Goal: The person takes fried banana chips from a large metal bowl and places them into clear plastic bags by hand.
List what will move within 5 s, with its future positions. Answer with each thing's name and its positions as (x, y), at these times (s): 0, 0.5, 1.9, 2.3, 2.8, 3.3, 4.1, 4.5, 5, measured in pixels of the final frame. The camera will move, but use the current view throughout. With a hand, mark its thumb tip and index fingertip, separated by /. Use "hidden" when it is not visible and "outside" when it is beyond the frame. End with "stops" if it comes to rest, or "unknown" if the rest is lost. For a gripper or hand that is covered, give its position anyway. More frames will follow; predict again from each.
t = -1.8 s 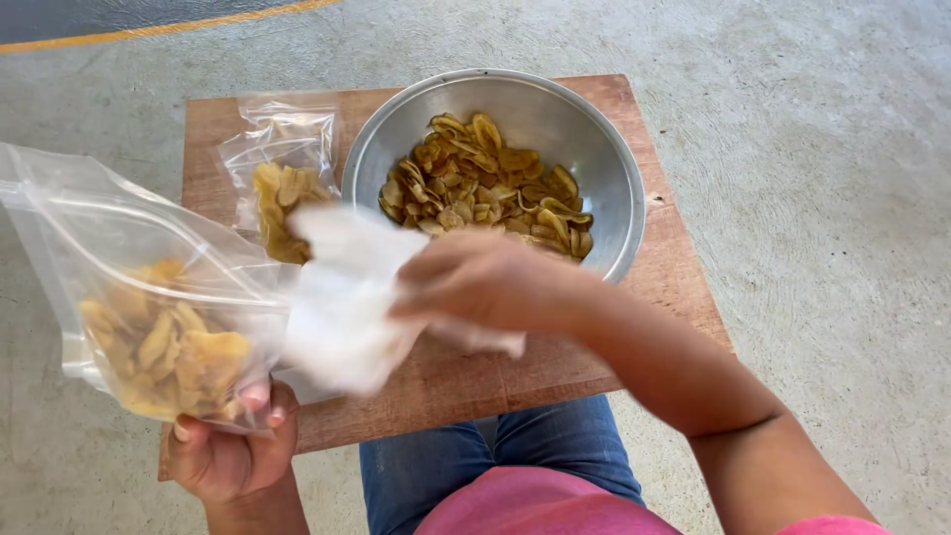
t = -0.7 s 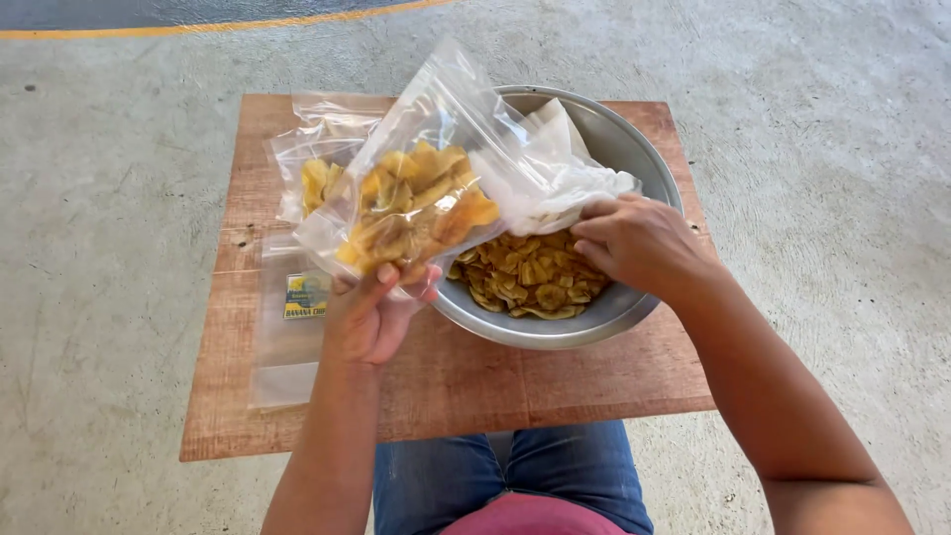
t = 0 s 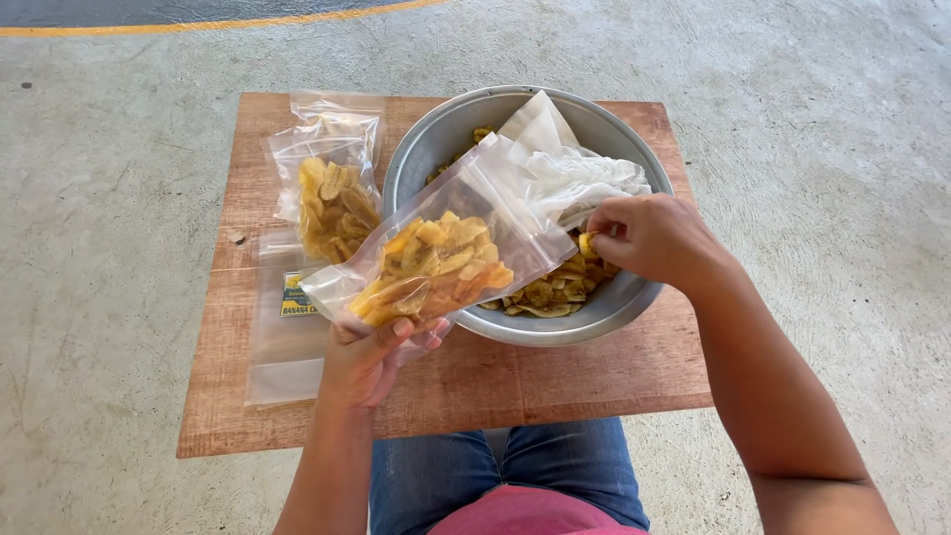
clear zip bag of banana chips: (438, 253) (435, 267) (460, 280) (469, 284) (465, 285) (467, 282) (419, 250) (417, 254) (426, 264)
long oval banana chip: hidden (588, 236) (541, 233) (508, 252) (501, 252) (492, 242) (420, 223) (419, 228) (437, 234)
left hand: (404, 321)/(412, 290) (406, 331)/(405, 285) (430, 341)/(431, 281) (433, 344)/(436, 290) (422, 335)/(429, 291) (425, 334)/(429, 300) (372, 318)/(377, 282) (371, 321)/(374, 278) (384, 323)/(388, 285)
right hand: (599, 241)/(596, 235) (600, 206)/(602, 194) (574, 210)/(564, 220) (557, 247)/(537, 248) (546, 247)/(529, 243) (535, 225)/(526, 219) (575, 281)/(563, 260) (572, 261)/(574, 252) (572, 263)/(571, 258)

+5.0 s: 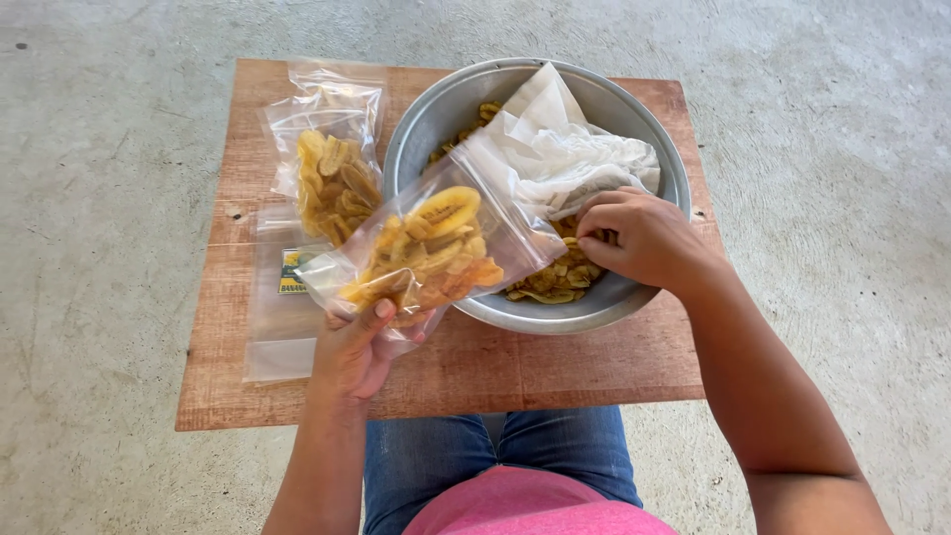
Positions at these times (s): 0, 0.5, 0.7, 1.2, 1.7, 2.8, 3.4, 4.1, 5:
clear zip bag of banana chips: (431, 244) (445, 265) (451, 263) (473, 259) (462, 250) (508, 243) (516, 265) (513, 250) (599, 175)
long oval banana chip: (443, 213) (469, 234) (478, 238) (498, 235) (472, 219) (513, 212) (511, 237) (516, 225) (624, 165)
curved banana chip: hidden (582, 223) (573, 238) (549, 246) (532, 265) hidden hidden hidden hidden
left hand: (387, 302)/(391, 264) (406, 315)/(404, 274) (409, 314)/(404, 273) (427, 313)/(430, 269) (411, 306)/(422, 262) (522, 331)/(423, 201) (517, 335)/(470, 202) (478, 331)/(446, 207) (363, 403)/(343, 374)
right hand: (581, 246)/(580, 241) (621, 213)/(615, 215) (609, 230)/(602, 229) (569, 231)/(561, 228) (560, 216)/(535, 196) (588, 261)/(545, 188) (592, 290)/(544, 212) (581, 282)/(549, 198) (652, 222)/(672, 170)

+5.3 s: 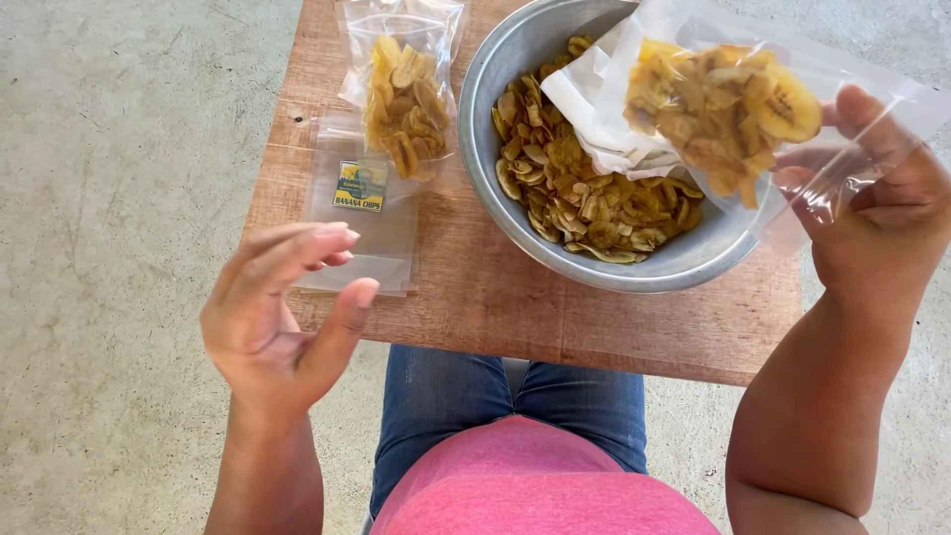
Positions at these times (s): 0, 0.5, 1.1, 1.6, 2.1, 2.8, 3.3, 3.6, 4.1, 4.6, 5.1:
clear zip bag of banana chips: (750, 119) (727, 134) (698, 145) (613, 171) (663, 128) (595, 178) (581, 169) (491, 151) (386, 169) (372, 188) (457, 168)
long oval banana chip: (782, 104) (756, 117) (722, 131) (637, 158) (692, 116) (593, 155) (573, 136) (481, 133) hidden hidden hidden
left hand: (371, 284)/(333, 241) (401, 300)/(371, 246) (414, 289)/(383, 236) (503, 286)/(479, 179) (586, 259)/(599, 85) (586, 240)/(594, 92) (578, 242)/(568, 85) (520, 233)/(470, 92) (379, 223)/(451, 113) (284, 208)/(455, 117) (500, 262)/(439, 74)
right hand: (777, 171)/(844, 103) (762, 182)/(815, 128) (751, 180)/(785, 129) (684, 209)/(704, 141) (733, 182)/(768, 112) (643, 219)/(626, 130) (655, 180)/(639, 106) (666, 168)/(656, 148) (652, 206)/(644, 182) (649, 225)/(661, 206) (678, 187)/(681, 178)

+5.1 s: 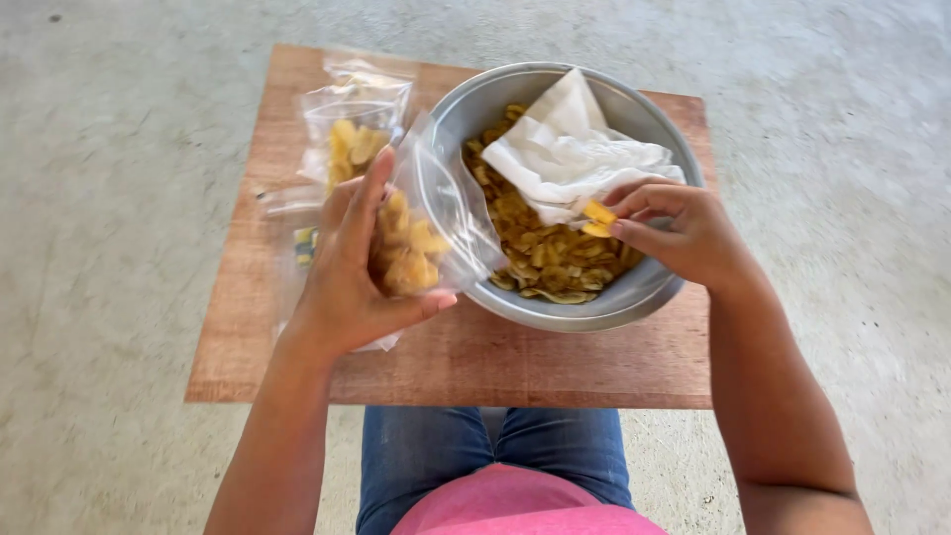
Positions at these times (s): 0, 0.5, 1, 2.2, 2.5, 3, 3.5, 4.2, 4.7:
clear zip bag of banana chips: (409, 230) (467, 236) (491, 241) (489, 220) (482, 232) (498, 263) (486, 250) (434, 242) (454, 270)
long oval banana chip: hidden (458, 218) (490, 226) (519, 192) (508, 207) (518, 236) (500, 229) (427, 220) (460, 247)
small broken banana chip pieces: (599, 220) (587, 224) (533, 218) hidden hidden hidden hidden hidden hidden
left hand: (456, 309)/(385, 154) (485, 295)/(461, 167) (510, 302)/(500, 175) (410, 238)/(333, 140) (408, 248)/(387, 192) (430, 290)/(448, 238) (422, 290)/(432, 234) (369, 292)/(386, 243) (392, 310)/(397, 260)
right hand: (616, 227)/(618, 219) (608, 222)/(599, 227) (551, 241)/(541, 229) (577, 260)/(559, 176) (560, 275)/(528, 208) (572, 278)/(529, 212) (576, 251)/(542, 221) (560, 257)/(559, 241) (611, 190)/(604, 186)

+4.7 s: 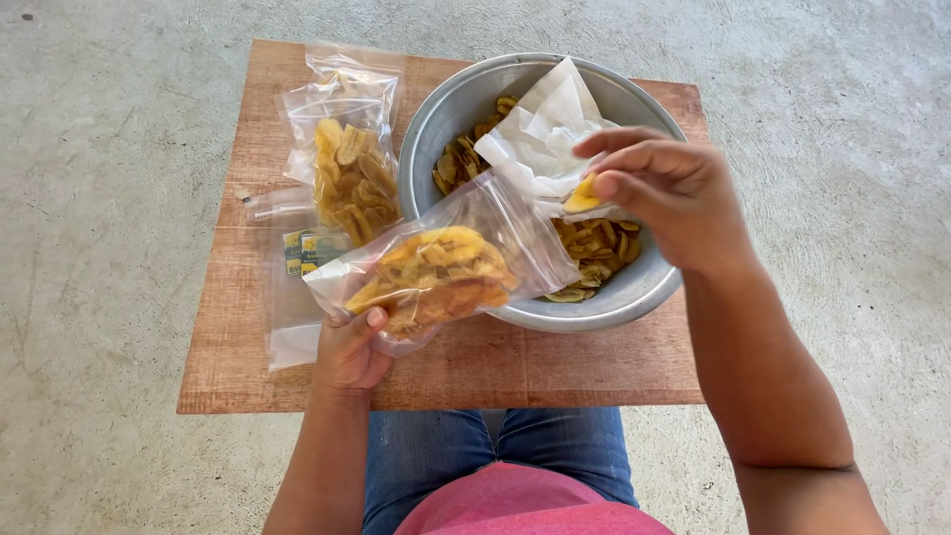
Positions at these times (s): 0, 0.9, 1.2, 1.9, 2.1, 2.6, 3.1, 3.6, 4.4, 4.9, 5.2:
clear zip bag of banana chips: (443, 267) (460, 274) (467, 279) (466, 278) (477, 286) (482, 291) (488, 287) (488, 259) (469, 261) (476, 256) (468, 256)
long oval banana chip: (449, 244) (471, 254) (490, 256) (492, 256) (497, 261) (500, 262) (503, 263) (509, 222) (507, 239) (536, 222) (525, 230)
small yellow banana chip: (584, 195) (508, 235) hidden hidden hidden hidden hidden hidden hidden hidden hidden
left hand: (380, 311)/(384, 258) (410, 324)/(414, 262) (411, 320)/(415, 265) (419, 322)/(422, 260) (419, 322)/(426, 259) (407, 317)/(429, 260) (415, 314)/(430, 255) (423, 285)/(428, 226) (416, 288)/(420, 229) (417, 286)/(419, 232) (412, 291)/(416, 237)
right hand: (602, 184)/(595, 180) (525, 227)/(526, 219) (536, 252)/(523, 237) (554, 250)/(536, 237) (549, 291)/(522, 260) (559, 294)/(529, 262) (557, 281)/(554, 257) (567, 231)/(555, 222) (561, 240)/(545, 239) (584, 221)/(575, 225) (582, 225)/(561, 229)

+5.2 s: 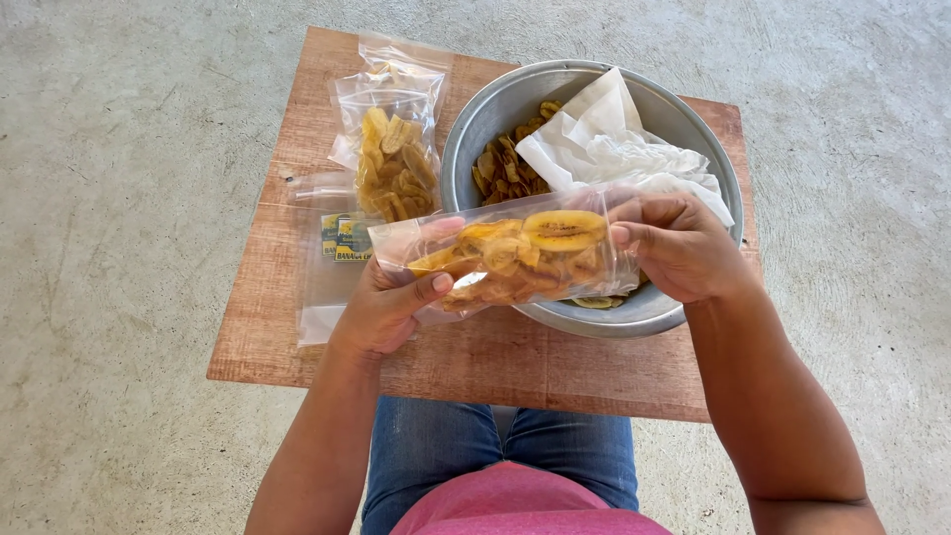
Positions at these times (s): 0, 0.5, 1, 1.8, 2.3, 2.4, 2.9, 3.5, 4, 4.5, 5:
clear zip bag of banana chips: (505, 251) (513, 256) (512, 255) (507, 259) (515, 265) (514, 266) (518, 264) (503, 265) (497, 257) (492, 242) (425, 211)
long oval banana chip: (565, 230) (546, 238) (556, 247) (503, 253) (506, 253) (502, 254) (499, 254) (482, 256) (474, 252) (458, 241) (369, 224)
left hand: (448, 280)/(454, 228) (458, 283)/(462, 231) (451, 277)/(456, 226) (448, 283)/(459, 231) (449, 278)/(467, 231) (449, 280)/(467, 233) (451, 287)/(474, 240) (455, 295)/(472, 240) (447, 283)/(462, 235) (446, 278)/(454, 233) (371, 261)/(383, 218)
right hand: (623, 230)/(601, 232) (596, 239)/(582, 230) (608, 248)/(590, 236) (579, 264)/(565, 252) (589, 280)/(565, 256) (584, 285)/(555, 260) (586, 292)/(547, 255) (565, 278)/(528, 248) (564, 271)/(519, 241) (561, 260)/(518, 220) (589, 180)/(573, 157)

